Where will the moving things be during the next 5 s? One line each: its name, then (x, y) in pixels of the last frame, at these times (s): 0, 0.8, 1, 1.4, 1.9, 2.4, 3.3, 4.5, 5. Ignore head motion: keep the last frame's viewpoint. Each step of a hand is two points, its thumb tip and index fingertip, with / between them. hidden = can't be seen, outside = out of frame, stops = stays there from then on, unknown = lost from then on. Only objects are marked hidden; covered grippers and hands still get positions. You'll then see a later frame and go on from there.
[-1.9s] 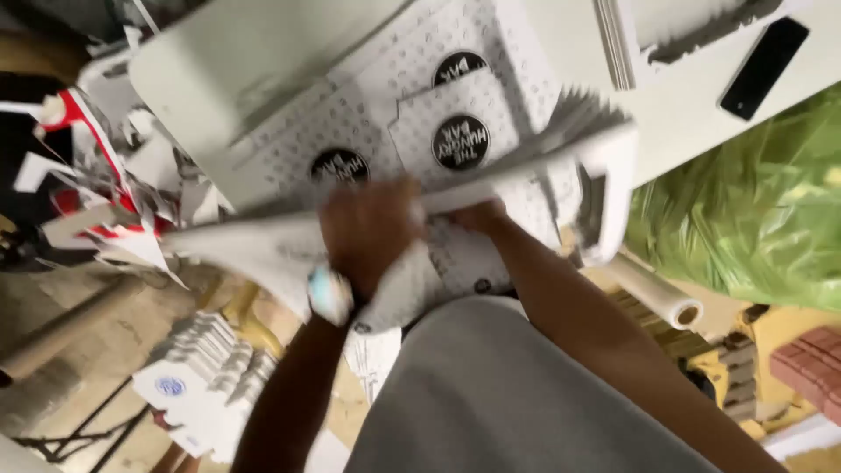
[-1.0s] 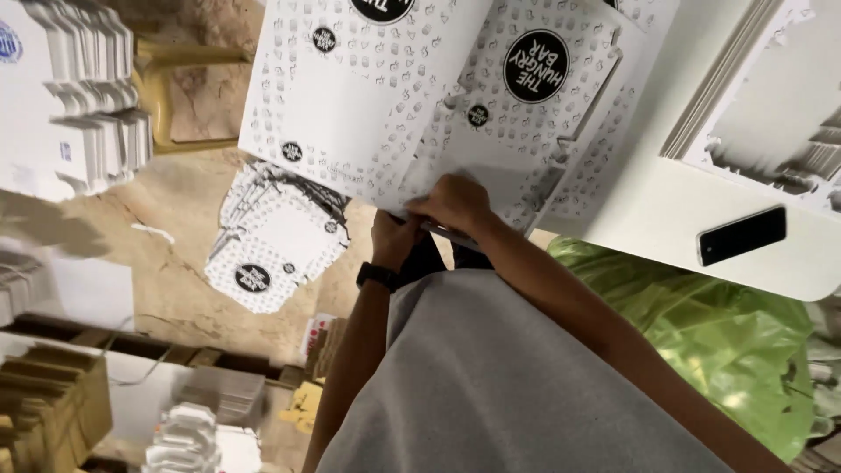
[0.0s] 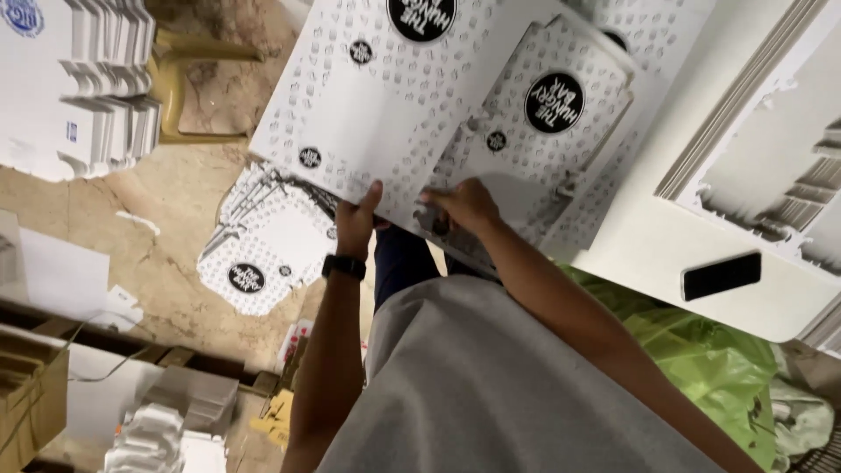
white die-cut cardboard frame stack: (460, 102) (464, 103) (472, 112) (459, 103) (457, 97) (456, 87) (468, 88) (437, 90) (437, 90)
stack of Hungry Bar box blanks: (528, 147) (535, 145) (535, 146) (526, 148) (526, 140) (526, 140) (526, 140) hidden (429, 215)
stack of Hungry Bar box blanks: (388, 76) (388, 87) (421, 111) (376, 72) (382, 55) (379, 33) (381, 31) (355, 68) (355, 68)
left hand: (380, 179)/(371, 188) (411, 207)/(399, 246) (400, 208)/(380, 200) (380, 197)/(388, 240) (395, 186)/(371, 202) (486, 270)/(487, 256) (485, 270)/(482, 248) (551, 285)/(545, 189) (286, 299)/(289, 287)
right hand: (420, 191)/(442, 218) (419, 207)/(448, 220) (426, 192)/(443, 210) (434, 220)/(446, 232) (531, 236)/(539, 249) (528, 259)/(525, 260) (520, 256)/(529, 246) unknown

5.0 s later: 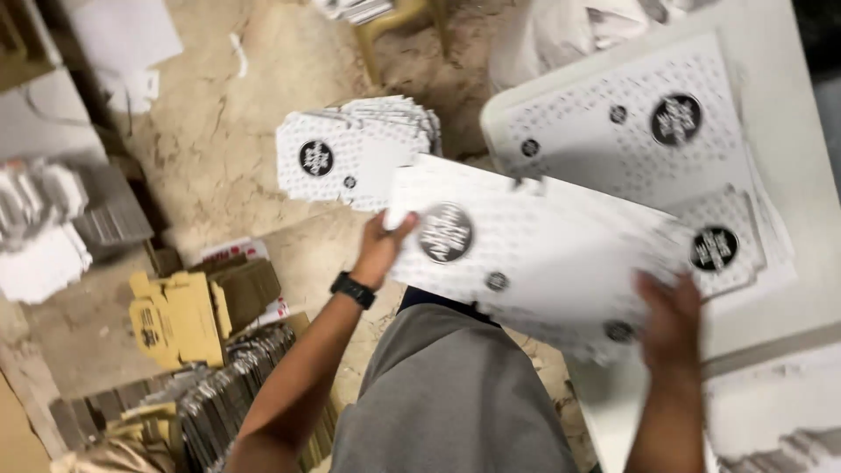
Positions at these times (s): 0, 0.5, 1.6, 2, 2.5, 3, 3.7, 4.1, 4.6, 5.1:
white die-cut cardboard frame stack: (637, 204) (637, 204) (645, 188) (639, 189) (634, 193) (645, 183) (697, 164) (695, 168) (669, 182) (694, 163)
stack of Hungry Bar box blanks: (532, 260) (354, 163) (353, 157) stops
stack of Hungry Bar box blanks: (618, 142) (618, 142) (627, 128) (621, 140) (622, 139) (633, 127) (680, 110) (674, 117) (646, 132) (663, 112)
left hand: (422, 212)/(411, 208) (280, 143)/(235, 137) (538, 169)/(524, 173) (532, 189)/(517, 200) (519, 202)/(503, 217) (525, 191)/(504, 199) (570, 117)/(547, 114) (584, 123)/(561, 116) (553, 125)/(533, 122) (573, 125)/(561, 130)
right hand: (634, 269)/(660, 251) (471, 159)/(496, 142) (580, 203)/(579, 197) (532, 201)/(550, 221) (526, 195)/(545, 211) (530, 190)/(548, 209) (578, 154)/(565, 172) (558, 132)/(555, 155) (555, 130)/(551, 159) (570, 143)/(555, 154)

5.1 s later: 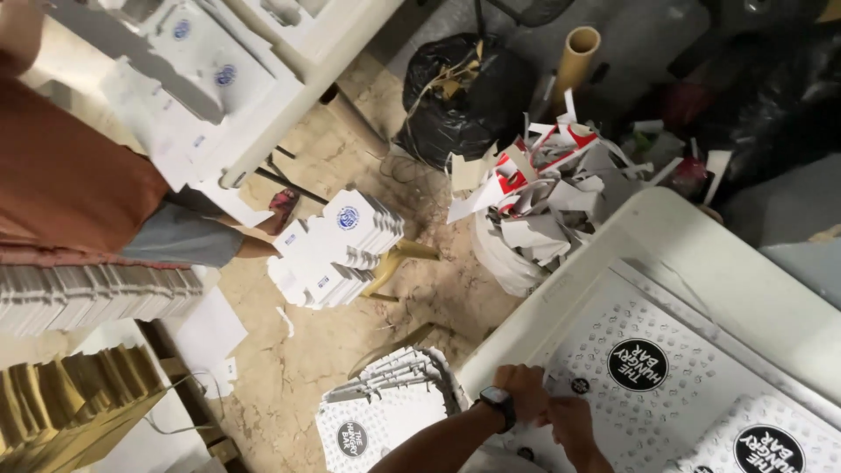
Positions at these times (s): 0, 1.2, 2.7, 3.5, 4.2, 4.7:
white die-cut cardboard frame stack: (664, 434) (651, 408) (648, 444) (648, 434) (645, 433) (654, 441)
stack of Hungry Bar box blanks: (598, 410) (595, 403) (594, 409) (591, 399) (588, 396) (588, 406)
left hand: (538, 395)/(533, 391) (519, 410)/(508, 398) (493, 446)/(501, 455) (505, 442)/(498, 448) (533, 435)/(506, 448) (508, 401)/(491, 393)
right hand: (547, 406)/(537, 422) (517, 428)/(521, 442) (502, 448)/(524, 460) (512, 440)/(521, 441) (530, 459)/(531, 454) (556, 427)/(554, 421)

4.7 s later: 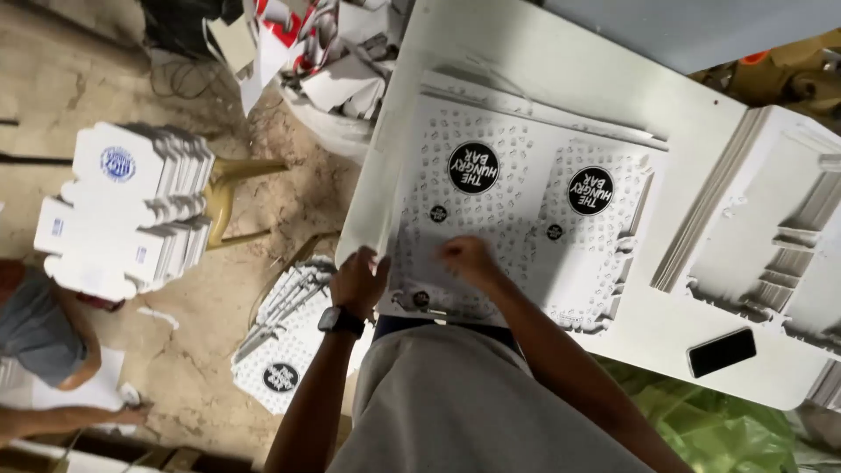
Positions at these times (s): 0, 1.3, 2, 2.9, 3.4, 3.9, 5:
white die-cut cardboard frame stack: (519, 223) (533, 215) (542, 221) (544, 242) (523, 235) (503, 233) (499, 239)
left hand: (390, 258)/(374, 259) (519, 181)/(472, 123) (516, 230)/(491, 156) (495, 280)/(498, 211) (493, 282)/(495, 217) (491, 322)/(492, 242) (479, 320)/(488, 242)
right hand: (442, 256)/(440, 253) (533, 175)/(550, 189) (554, 172)/(542, 201) (554, 238)/(537, 258) (565, 217)/(564, 223) (504, 319)/(478, 323) (492, 312)/(482, 333)

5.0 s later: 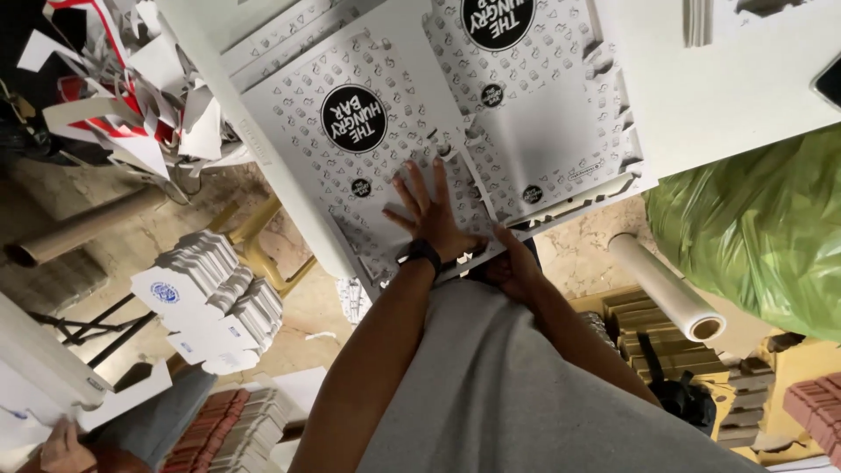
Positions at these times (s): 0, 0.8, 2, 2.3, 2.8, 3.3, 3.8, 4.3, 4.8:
white die-cut cardboard frame stack: (456, 138) (454, 144) (440, 145) (451, 132) (427, 137) (434, 144) (434, 137) (419, 130) (437, 133)
left hand: (483, 242)/(434, 161) (470, 238)/(435, 158) (286, 152)/(292, 158) (300, 131)/(304, 140) (275, 105)/(292, 145) (336, 160)/(338, 175) (294, 161)/(321, 165) (287, 153)/(320, 184) (304, 183)/(329, 214)
right hand: (497, 221)/(498, 249) (489, 237)/(496, 233) (347, 147)/(365, 163) (316, 147)/(347, 165) (308, 127)/(333, 158) (317, 124)/(346, 154) (340, 208)/(374, 218) (321, 205)/(354, 209) (340, 203)/(368, 210)

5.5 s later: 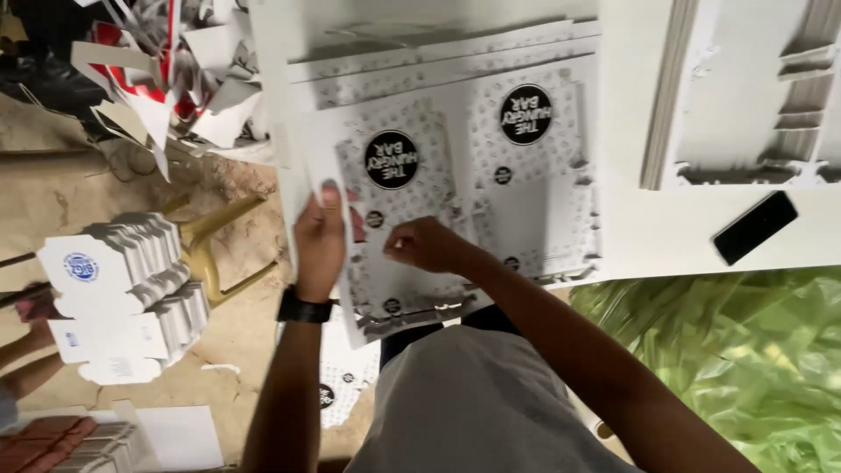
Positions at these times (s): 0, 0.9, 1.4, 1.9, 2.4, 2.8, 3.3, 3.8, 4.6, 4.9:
white die-cut cardboard frame stack: (467, 204) (469, 199) (466, 194) (465, 196) (510, 240) (576, 289) (805, 217) outside outside (832, 67)
left hand: (340, 190)/(354, 203) (356, 252)/(342, 187) (341, 227)/(341, 214) (338, 241)/(345, 223) (329, 347)/(361, 274) (416, 374)/(406, 359) (616, 251)/(642, 214) (772, 64)/(759, 42) (712, 74)/(724, 40) (691, 70)/(707, 45)
right hand: (393, 244)/(392, 242) (586, 195)/(581, 167) (594, 193)/(586, 164) (596, 181)/(582, 155) (689, 186)/(671, 143) (764, 238)/(750, 198) outside outside outside outside

